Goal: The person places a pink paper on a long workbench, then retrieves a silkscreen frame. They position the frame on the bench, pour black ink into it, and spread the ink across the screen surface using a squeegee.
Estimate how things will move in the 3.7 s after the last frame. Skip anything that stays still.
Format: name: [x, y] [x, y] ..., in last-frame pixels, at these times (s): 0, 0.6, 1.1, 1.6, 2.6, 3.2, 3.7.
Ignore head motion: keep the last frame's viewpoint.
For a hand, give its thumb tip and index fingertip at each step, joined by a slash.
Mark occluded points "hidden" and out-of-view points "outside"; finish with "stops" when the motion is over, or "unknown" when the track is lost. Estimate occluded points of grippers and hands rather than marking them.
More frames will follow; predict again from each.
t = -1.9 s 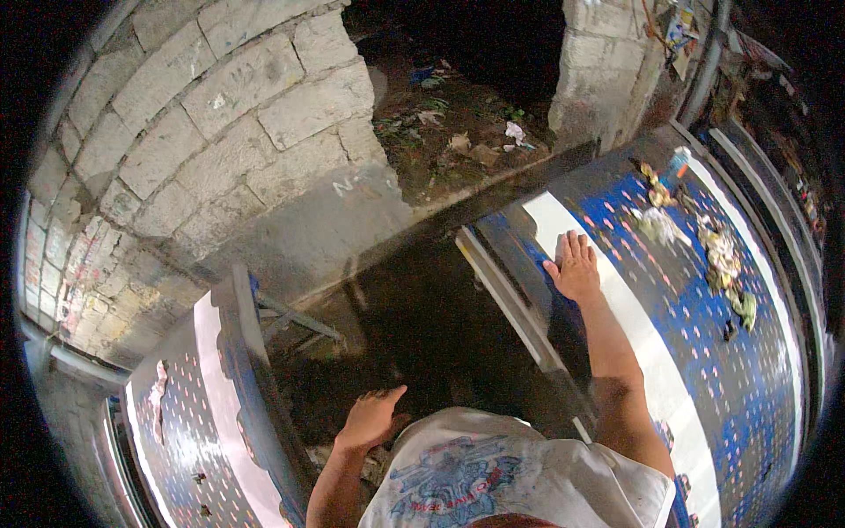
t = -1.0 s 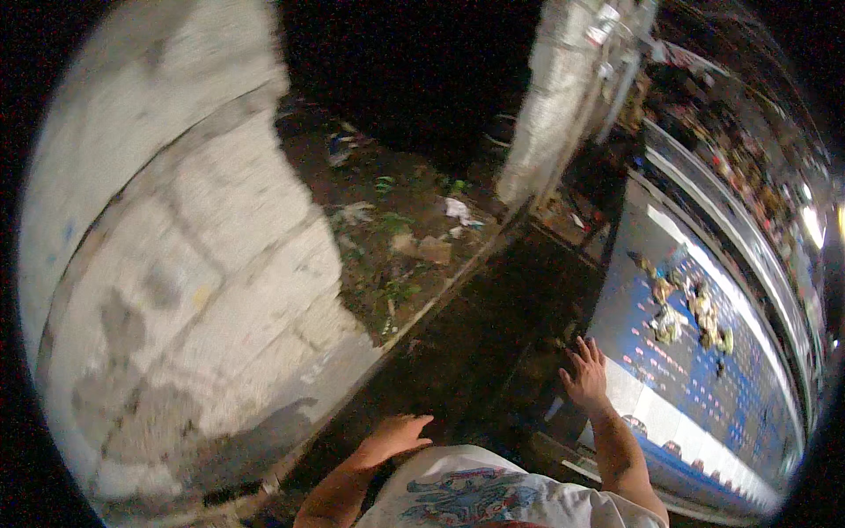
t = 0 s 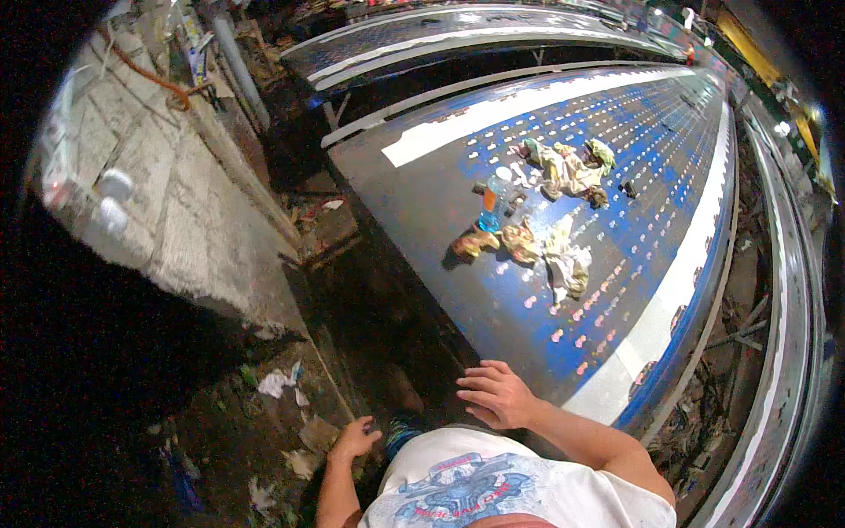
left hand: [381, 434]/[369, 417] [349, 304]/[347, 297] [321, 242]/[321, 245] [305, 200]/[307, 199] [284, 158]/[282, 160] [290, 130]/[291, 133] [292, 116]/[294, 118]
right hand: [469, 408]/[460, 393] [358, 266]/[350, 251] [324, 152]/[316, 144] [302, 132]/[297, 125] [313, 73]/[310, 70] [330, 67]/[338, 60] [331, 71]/[340, 67]

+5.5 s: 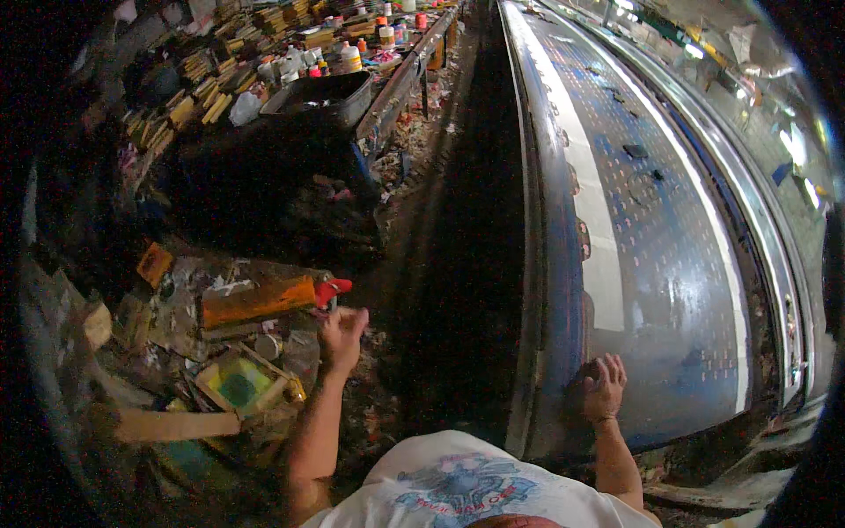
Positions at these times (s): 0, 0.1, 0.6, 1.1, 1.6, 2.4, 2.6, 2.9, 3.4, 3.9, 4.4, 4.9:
left hand: [362, 315]/[357, 317] [356, 259]/[353, 259] [383, 63]/[373, 22] [404, 11]/outside [457, 2]/outside unknown
right hand: [589, 377]/[599, 360] [594, 374]/[606, 359] [600, 347]/[607, 339] [533, 179]/[533, 174] [521, 123]/[519, 117] [499, 72]/[496, 66] [493, 62]/[490, 57] [497, 61]/[495, 57] [503, 42]/[500, 38] [481, 30]/[478, 27] [494, 28]/[493, 26] [481, 17]/[478, 15]

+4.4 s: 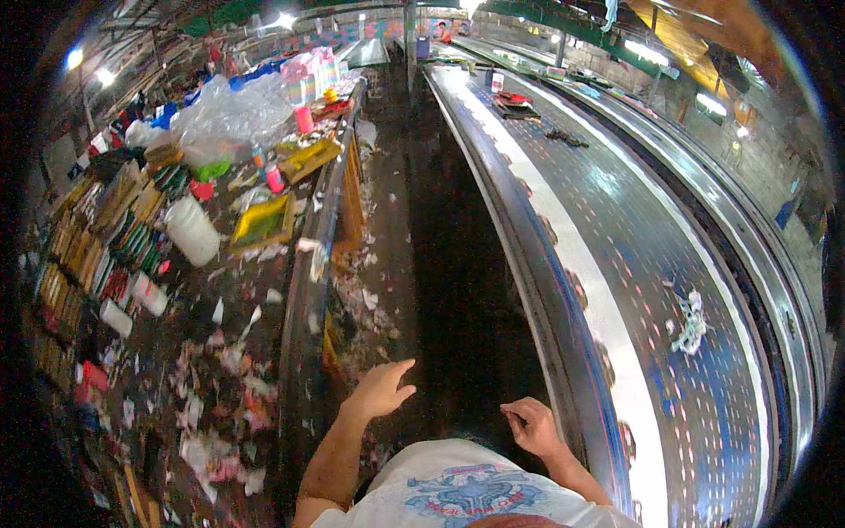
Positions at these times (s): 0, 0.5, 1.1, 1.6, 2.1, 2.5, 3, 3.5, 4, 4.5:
green-edged silkscreen frame with squeegee: [515, 111] [515, 111] [515, 111] [515, 111] [515, 111] [515, 111] [516, 111] [494, 76] [454, 86] [422, 84]
left hand: [412, 389]/[411, 359] [379, 323]/[373, 313] [407, 155]/[413, 149] [429, 118]/[428, 120] [474, 103]/[477, 104] [504, 117]/[509, 114] [505, 108]/[514, 105] [479, 78]/[484, 72] [435, 87]/[439, 81] [407, 89]/[408, 83]
right hand: [510, 416]/[505, 408] [420, 259]/[409, 250] [440, 160]/[439, 156] [447, 120]/[445, 115] [459, 122]/[461, 119] [458, 133]/[465, 131] [459, 134]/[467, 133] [469, 130]/[472, 133] [457, 92]/[465, 102] [430, 90]/[438, 94]

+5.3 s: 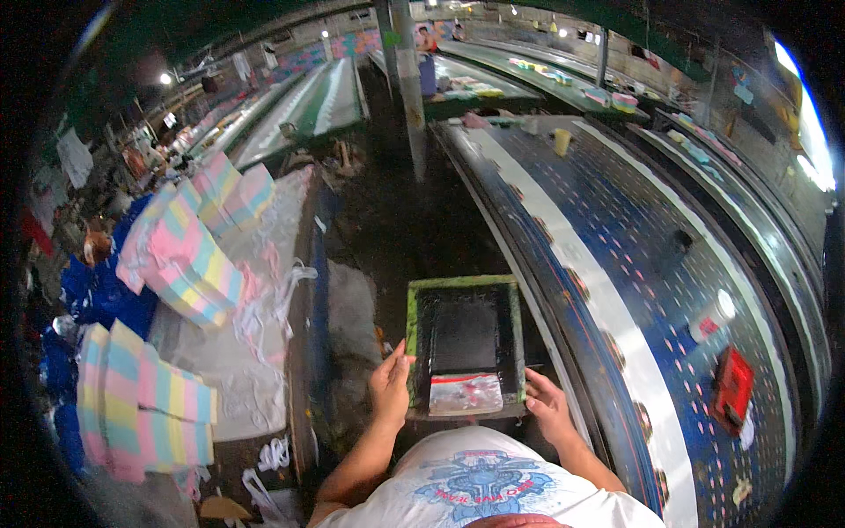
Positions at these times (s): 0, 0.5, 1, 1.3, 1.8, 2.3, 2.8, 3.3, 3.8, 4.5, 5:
green-edged silkscreen frame with squeegee: [465, 347] [380, 260] [425, 177] [466, 160] [481, 145] [500, 116] [480, 142] stops
left hand: [403, 356]/[412, 354] [339, 286]/[340, 283] [399, 185]/[396, 178] [439, 160]/[441, 149] [457, 143]/[464, 137] [480, 112]/[486, 104] [463, 135]/[470, 131] [462, 137]/[467, 134] [463, 141]/[468, 139] stops
right hand: [526, 402]/[523, 372] [434, 281]/[428, 259] [451, 200]/[459, 194] [477, 185]/[488, 182] [472, 157]/[488, 160] [482, 128]/[501, 131] [461, 151]/[477, 158] [462, 155]/[476, 161] [465, 157]/[477, 162] [458, 143]/[464, 138] [451, 145]/[457, 137]

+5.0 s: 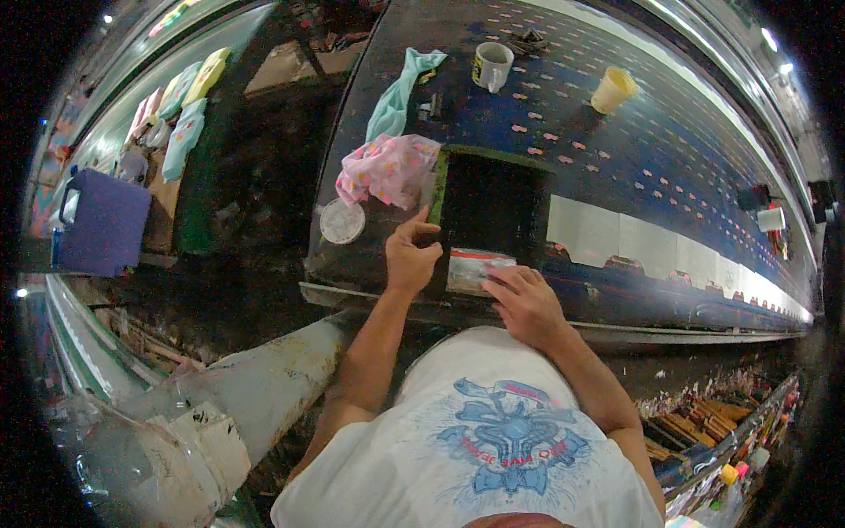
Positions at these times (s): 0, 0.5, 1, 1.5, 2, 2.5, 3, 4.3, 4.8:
green-edged silkscreen frame with squeegee: [490, 222] [489, 229] [526, 118] [520, 129] [568, 186] [664, 283] [671, 291] [677, 287] [677, 287]
left hand: [437, 245]/[436, 229] [433, 248]/[429, 233] [431, 145]/[420, 119] [435, 157]/[427, 132] [488, 197]/[486, 178] [624, 274]/[630, 262] [635, 281]/[639, 266] [416, 246]/[413, 239] [458, 204]/[467, 184]
right hand: [496, 308]/[487, 284] [534, 308]/[541, 280] [623, 260]/[606, 207] [612, 261]/[595, 218] [614, 303]/[610, 272] [664, 360]/[668, 341] [673, 356]/[679, 342] [537, 258]/[539, 254] [514, 198]/[519, 189]

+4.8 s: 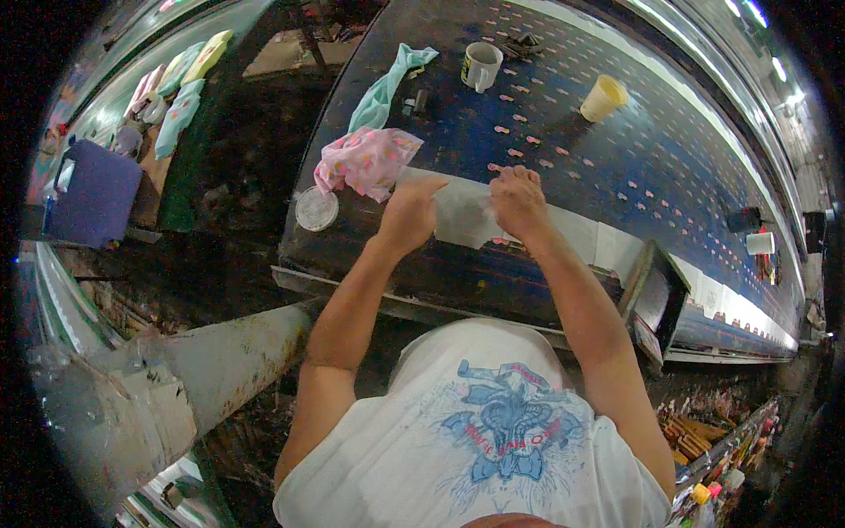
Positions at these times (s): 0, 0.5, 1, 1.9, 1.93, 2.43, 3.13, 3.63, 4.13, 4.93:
green-edged silkscreen frame with squeegee: [654, 304] [654, 304] [654, 304] [654, 304] [654, 304] [654, 304] [654, 304] [654, 304] [654, 304] [621, 297]
white cut fabric piece: [459, 210] [462, 212] [437, 254] [443, 206] [443, 201] [434, 197] stops
white cut fabric piece: [565, 230] [565, 230] [565, 230] [565, 230] [565, 230] [557, 238] [546, 260] [548, 230] [544, 224] [538, 208]
left hand: [432, 200]/[443, 181] [430, 200]/[446, 182] [385, 218]/[384, 210] [467, 235]/[474, 210] [480, 243]/[487, 214] [521, 227]/[524, 191] [492, 225]/[485, 221] [497, 198]/[492, 194] [556, 288]/[571, 250] [577, 222]/[576, 211]
right hand: [491, 200]/[496, 191] [490, 207]/[494, 200] [494, 265]/[489, 251] [520, 214]/[524, 212] [526, 213]/[530, 210] [575, 227]/[579, 221] [593, 270]/[595, 263] [595, 235]/[602, 235] [602, 242]/[604, 236] [640, 362]/[633, 350]

